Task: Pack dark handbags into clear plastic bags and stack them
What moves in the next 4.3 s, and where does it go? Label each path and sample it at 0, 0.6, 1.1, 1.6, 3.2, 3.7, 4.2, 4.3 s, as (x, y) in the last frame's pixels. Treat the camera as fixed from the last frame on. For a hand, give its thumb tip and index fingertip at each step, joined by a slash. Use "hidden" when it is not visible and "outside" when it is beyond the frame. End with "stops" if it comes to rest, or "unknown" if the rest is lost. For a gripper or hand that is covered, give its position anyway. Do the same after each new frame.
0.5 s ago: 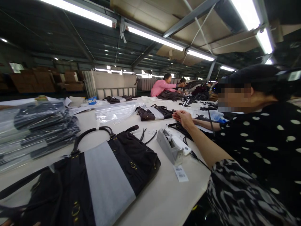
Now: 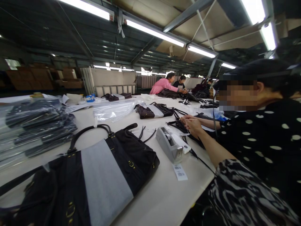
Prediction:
dark handbag with grey paper band: hidden (101, 184) (98, 189) (87, 206) (79, 207) (76, 206) (67, 217) outside

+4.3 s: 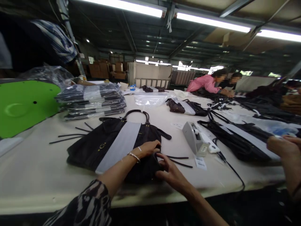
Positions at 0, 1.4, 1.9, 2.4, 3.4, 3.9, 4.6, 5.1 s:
dark handbag with grey paper band: (120, 146) (82, 173) (28, 98) (94, 109) (123, 145) (124, 146) (126, 146) (131, 147)
left hand: (158, 151)/(160, 146) outside unknown
right hand: (155, 176)/(153, 156) (139, 178)/(133, 157) (121, 167)/(120, 179) outside/(136, 143) (154, 141)/(156, 139) (150, 141)/(154, 134) (158, 145)/(161, 141) (169, 144)/(170, 140)

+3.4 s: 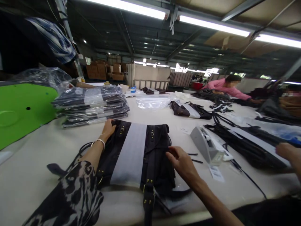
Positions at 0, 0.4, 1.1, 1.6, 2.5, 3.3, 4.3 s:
dark handbag with grey paper band: (132, 155) (132, 156) (135, 157) (141, 158) (143, 165) stops
left hand: (115, 125)/(114, 120) (116, 129)/(108, 131) (101, 139)/(99, 145) (95, 160)/(95, 166) (107, 138)/(104, 142) (109, 130)/(109, 133) (108, 130)/(108, 132)
right hand: (168, 152)/(168, 148) (160, 149)/(163, 141) (171, 154)/(172, 149) (182, 153)/(181, 147) (167, 133)/(166, 137) (166, 130)/(166, 132) (167, 128)/(167, 133)

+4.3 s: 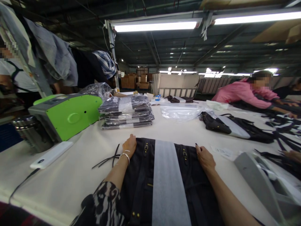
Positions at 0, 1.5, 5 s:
dark handbag with grey paper band: (167, 183) (166, 175) (163, 180)
left hand: (135, 136)/(134, 138) (149, 140)/(148, 135) (131, 147)/(130, 145)
right hand: (197, 145)/(197, 151) (187, 143)/(189, 138) (186, 148)/(183, 144)

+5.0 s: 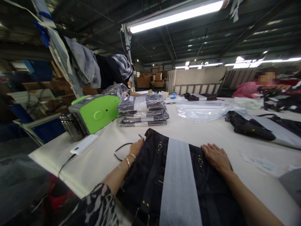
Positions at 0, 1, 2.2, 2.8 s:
dark handbag with grey paper band: (178, 182) (179, 182) (172, 176) (180, 166)
left hand: (145, 144)/(143, 142) (165, 146)/(164, 132) (162, 136)/(159, 129) (220, 148)/(212, 148)
right hand: (206, 151)/(201, 147) (205, 151)/(200, 147) (237, 148)/(228, 146) (222, 170)/(230, 175)

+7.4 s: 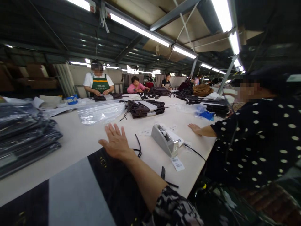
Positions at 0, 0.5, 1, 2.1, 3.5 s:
right hand: (100, 144)/(107, 130) (109, 145)/(114, 133) (125, 163)/(124, 156) outside (112, 197)/(117, 186)

